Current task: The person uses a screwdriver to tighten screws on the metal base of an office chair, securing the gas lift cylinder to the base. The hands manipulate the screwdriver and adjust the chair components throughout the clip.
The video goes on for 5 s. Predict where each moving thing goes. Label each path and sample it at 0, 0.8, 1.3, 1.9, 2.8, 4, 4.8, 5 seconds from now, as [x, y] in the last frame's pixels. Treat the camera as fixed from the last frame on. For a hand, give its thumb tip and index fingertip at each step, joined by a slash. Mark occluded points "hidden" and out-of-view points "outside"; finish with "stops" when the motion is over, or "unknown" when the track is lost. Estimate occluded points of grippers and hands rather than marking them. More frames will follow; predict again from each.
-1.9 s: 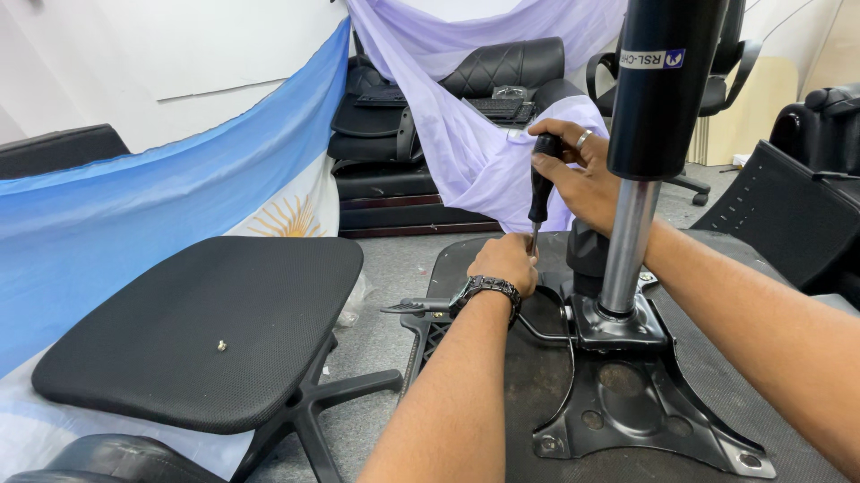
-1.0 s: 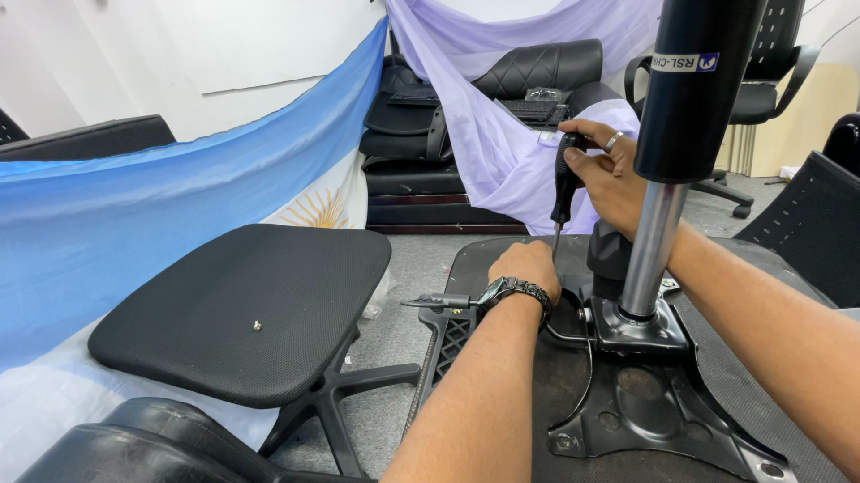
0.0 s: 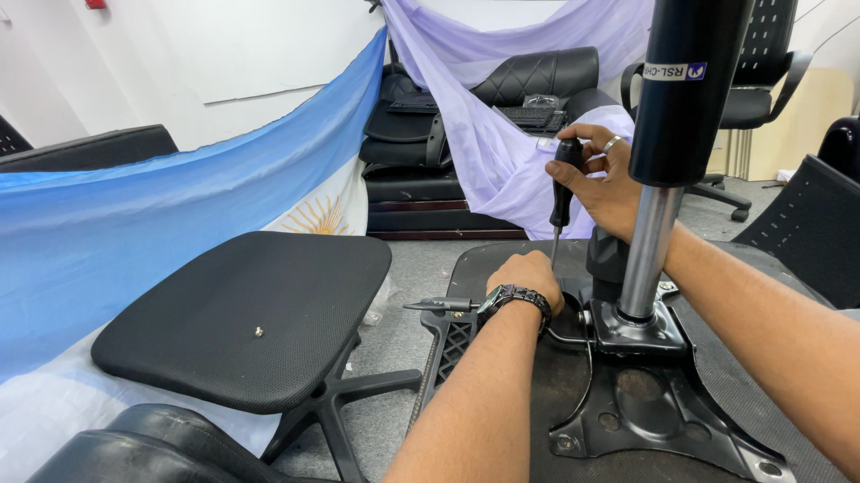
black-handled screwdriver: [562, 201] [564, 200] [561, 201] [557, 199] [566, 194] [580, 193] stops
left hand: [549, 302]/[541, 278] [548, 301]/[538, 277] [549, 307]/[541, 277] [550, 298]/[541, 275] [553, 296]/[546, 276] [570, 282]/[569, 267] [567, 275]/[575, 264] [568, 265]/[578, 260]
right hand: [548, 167]/[562, 137] [558, 163]/[564, 140] [550, 166]/[558, 139] [548, 164]/[555, 136] [557, 158]/[563, 129] [574, 165]/[580, 132] [576, 157]/[583, 136] [581, 152]/[582, 131]

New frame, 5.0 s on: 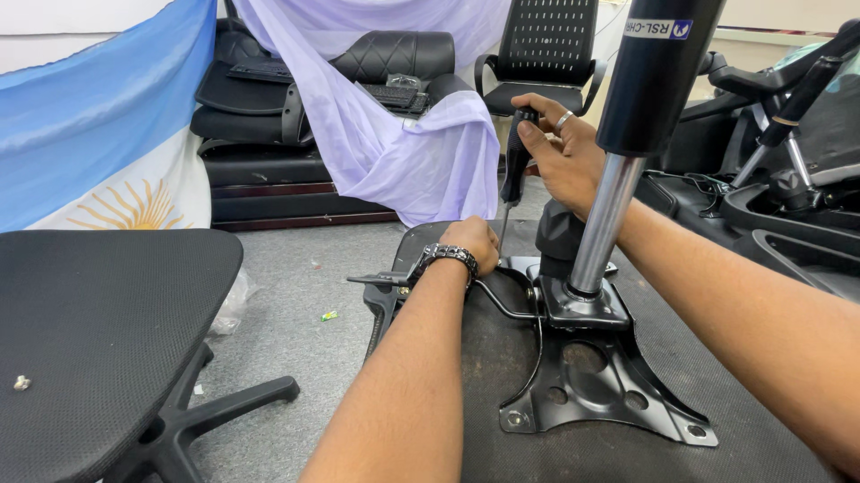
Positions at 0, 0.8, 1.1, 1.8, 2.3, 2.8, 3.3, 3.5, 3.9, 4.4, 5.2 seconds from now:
left hand: [487, 251]/[495, 246] [479, 250]/[472, 253] [478, 245]/[470, 246] [480, 242]/[473, 244] [486, 256]/[481, 256] [480, 247]/[477, 253] [479, 248]/[474, 254] [479, 247]/[476, 252] [479, 245]/[473, 254] [495, 259]/[477, 254] [504, 260]/[474, 233]
right hand: [518, 125]/[515, 103] [514, 137]/[518, 109] [511, 136]/[515, 107] [507, 135]/[512, 107] [511, 129]/[515, 102] [519, 125]/[516, 99] [511, 131]/[513, 100] [511, 125]/[508, 94] [514, 124]/[509, 93] [506, 138]/[512, 102] [504, 131]/[506, 96]

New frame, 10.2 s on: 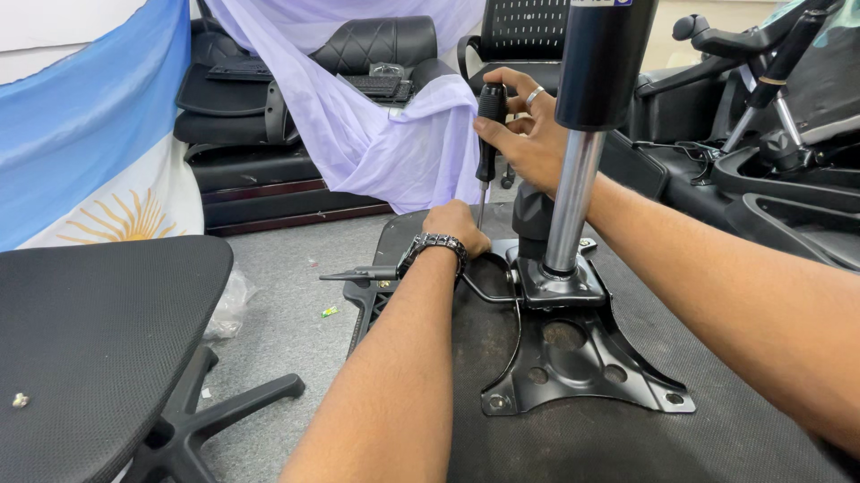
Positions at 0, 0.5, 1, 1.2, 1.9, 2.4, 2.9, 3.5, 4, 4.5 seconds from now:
left hand: [483, 245]/[462, 225] [478, 240]/[462, 224] [476, 241]/[464, 226] [475, 240]/[464, 223] [473, 241]/[467, 221] [472, 240]/[466, 217] [472, 239]/[467, 221] [476, 243]/[462, 224] [474, 238]/[454, 230] [465, 240]/[455, 241]

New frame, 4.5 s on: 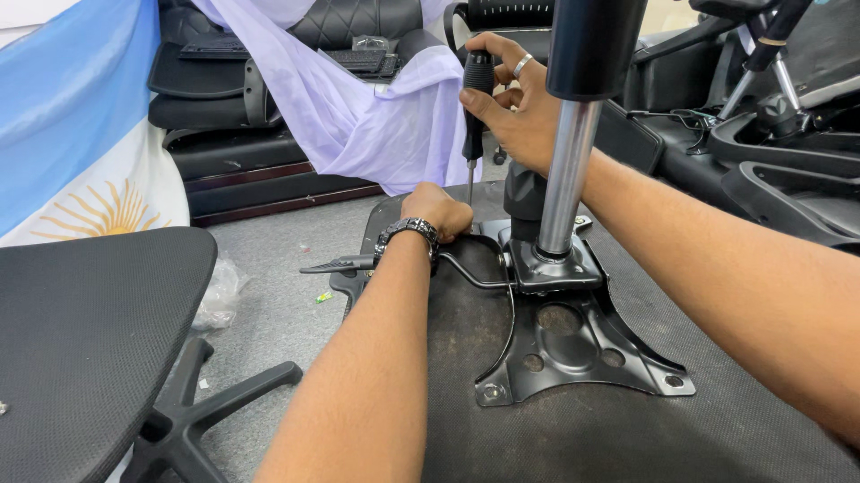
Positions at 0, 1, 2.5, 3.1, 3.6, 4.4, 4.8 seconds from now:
left hand: [461, 224]/[451, 225] [471, 230]/[452, 224] [479, 233]/[454, 222] [482, 235]/[452, 219] [483, 234]/[452, 219] [484, 232]/[451, 216] [477, 230]/[460, 215]

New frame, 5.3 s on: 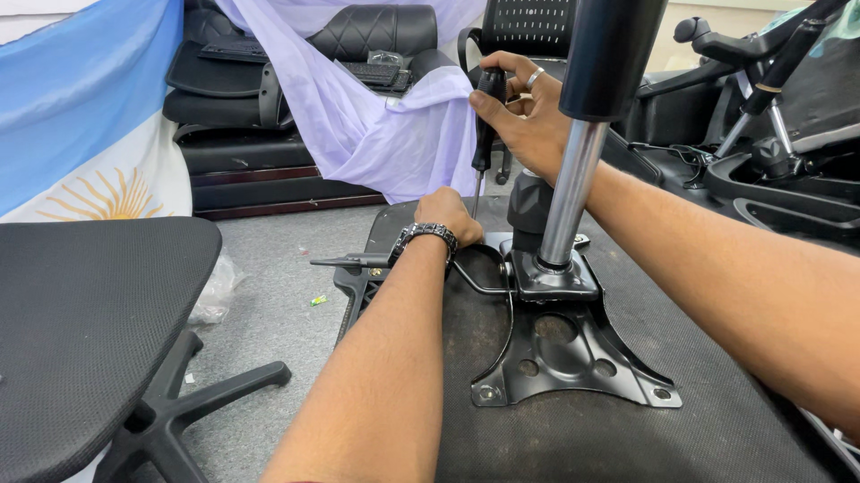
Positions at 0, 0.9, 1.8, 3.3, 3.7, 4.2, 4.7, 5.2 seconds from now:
right hand: [476, 102]/[483, 69] [477, 98]/[480, 61] [475, 102]/[484, 64] [476, 108]/[487, 65] [482, 107]/[488, 61] [486, 98]/[485, 51] [481, 102]/[488, 60] [483, 106]/[491, 62]

